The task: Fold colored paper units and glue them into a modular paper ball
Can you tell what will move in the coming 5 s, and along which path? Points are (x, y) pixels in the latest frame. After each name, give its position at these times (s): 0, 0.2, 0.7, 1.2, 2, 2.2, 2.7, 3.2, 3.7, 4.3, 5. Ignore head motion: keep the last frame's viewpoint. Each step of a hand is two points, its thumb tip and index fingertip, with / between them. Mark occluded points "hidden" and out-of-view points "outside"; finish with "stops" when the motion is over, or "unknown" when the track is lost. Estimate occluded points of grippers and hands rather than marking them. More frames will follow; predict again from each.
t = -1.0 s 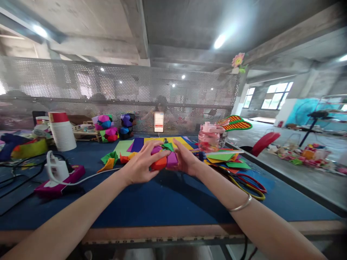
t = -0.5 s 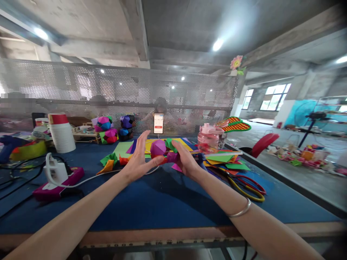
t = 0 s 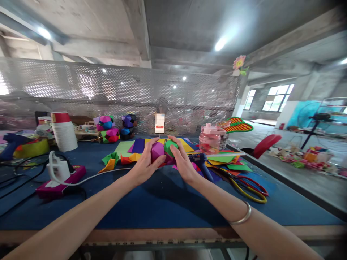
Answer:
left hand: (164, 155)/(160, 139) (166, 157)/(161, 141) (166, 157)/(161, 142) (166, 158)/(160, 142) (160, 148)/(159, 140) (162, 150)/(163, 148) (166, 163)/(164, 141) (165, 151)/(162, 138) (169, 155)/(164, 147) (161, 146)/(164, 144) (157, 145)/(163, 145)
right hand: (173, 146)/(168, 137) (173, 145)/(168, 138) (171, 147)/(166, 140) (170, 149)/(166, 139) (176, 142)/(169, 134) (173, 145)/(167, 134) (180, 142)/(172, 135) (177, 146)/(170, 141) (176, 150)/(170, 146) (174, 151)/(169, 145) (174, 152)/(168, 142)

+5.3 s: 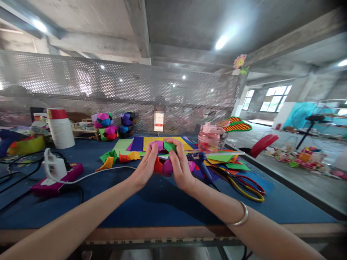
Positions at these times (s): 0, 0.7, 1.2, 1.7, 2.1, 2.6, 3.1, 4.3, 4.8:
multicolored partial paper ball: (164, 157) (163, 158) (162, 158) (161, 156) (158, 146) (160, 147) (157, 148) (126, 121) (132, 127)
orange folded paper unit: (124, 158) (124, 158) (124, 158) (124, 158) (124, 158) (124, 158) (124, 158) (121, 157) (156, 145)
left hand: (157, 143)/(163, 144) (158, 143)/(162, 146) (155, 143)/(159, 147) (155, 141)/(159, 145) (155, 146)/(155, 133) (162, 154)/(151, 130) (160, 164)/(155, 134) (123, 122)/(130, 116) (127, 124)/(135, 124)
right hand: (172, 151)/(167, 143) (172, 150)/(166, 143) (169, 149)/(164, 142) (168, 147)/(165, 139) (175, 139)/(161, 147) (169, 141)/(164, 141) (159, 157)/(164, 138) (118, 160)/(121, 158) (160, 143)/(162, 146)

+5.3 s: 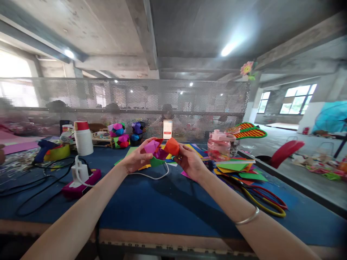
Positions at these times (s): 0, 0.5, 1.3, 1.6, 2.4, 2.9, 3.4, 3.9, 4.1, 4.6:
multicolored partial paper ball: (150, 145) (156, 154) (158, 158) (160, 158) (166, 162) (167, 164) (170, 164) stops
orange folded paper unit: (172, 147) (171, 157) (171, 161) (172, 161) (176, 165) stops
right hand: (177, 146)/(178, 146) (174, 149)/(172, 151) (171, 153)/(170, 156) (175, 151)/(175, 153) (180, 152)/(180, 149) (179, 154)/(179, 149) (183, 150)/(179, 150) stops

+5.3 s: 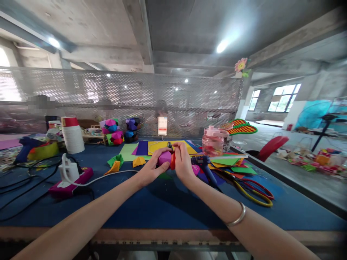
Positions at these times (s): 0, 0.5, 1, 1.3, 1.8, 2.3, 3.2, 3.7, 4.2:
multicolored partial paper ball: (165, 160) (156, 151) (153, 151) (133, 133) (121, 129) (131, 135) (149, 150) (152, 153) (151, 152)
orange folded paper unit: (173, 161) (158, 146) (156, 145) (134, 125) (121, 121) (133, 127) (156, 145) (159, 148) hidden
yellow folded paper unit: (114, 168) (114, 168) (114, 168) (114, 167) (113, 167) (145, 153) (160, 156) (160, 160) (157, 152)
left hand: (171, 162)/(173, 150) (150, 141)/(160, 142) (144, 139)/(158, 146) (125, 125)/(139, 129) (111, 120)/(125, 121) (126, 127)/(133, 128) (154, 143)/(153, 145) (158, 147)/(155, 147) (156, 144)/(156, 147)
right hand: (177, 147)/(173, 147) (177, 143)/(175, 145) (171, 147)/(169, 148) (166, 154)/(164, 153) (120, 167)/(117, 162) (154, 157)/(152, 156) (165, 150)/(165, 154) (162, 154)/(162, 155) (161, 153)/(166, 150)

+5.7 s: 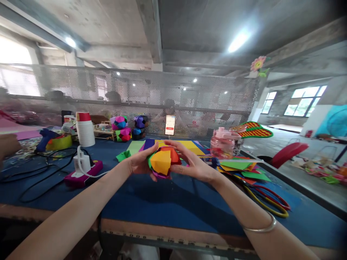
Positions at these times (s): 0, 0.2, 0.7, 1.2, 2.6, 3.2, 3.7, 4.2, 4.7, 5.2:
multicolored partial paper ball: (164, 162) (166, 170) (172, 162) (172, 165) (177, 162) (177, 162) (176, 163) (175, 163) (175, 163) (176, 160)
yellow folded paper unit: (161, 162) (160, 164) (166, 153) (165, 157) (170, 153) (170, 155) (170, 154) (170, 155) (170, 155) hidden
right hand: (172, 167)/(166, 142) (171, 171)/(162, 146) (179, 149)/(169, 146) (179, 148)/(168, 151) (183, 146)/(178, 151) (184, 146)/(178, 150) (183, 147)/(176, 150) (180, 148)/(174, 152) (180, 149)/(175, 153) (187, 140)/(177, 144)

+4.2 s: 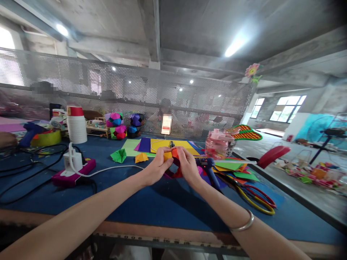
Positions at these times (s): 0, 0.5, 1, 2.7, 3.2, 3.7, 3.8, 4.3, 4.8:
multicolored partial paper ball: (173, 162) (173, 163) (173, 159) (149, 131) (143, 126) (149, 132) (152, 136) (155, 149) (157, 150)
yellow folded paper unit: (168, 154) (168, 155) hidden (144, 132) (138, 128) (147, 135) (148, 137) (150, 145) (155, 144)
green folded paper unit: (118, 155) (118, 155) (118, 155) hidden hidden hidden (169, 139) (178, 140) (173, 147)
left hand: (174, 157)/(173, 151) (175, 157)/(174, 151) (166, 148)/(168, 150) (136, 120)/(152, 122) (127, 114)/(145, 118) (137, 120)/(154, 121) (141, 123)/(157, 125) (150, 135)/(160, 142) (153, 136)/(161, 145)
right hand: (179, 148)/(172, 152) (178, 148)/(172, 153) (185, 139)/(175, 143) (173, 149)/(170, 146) unknown

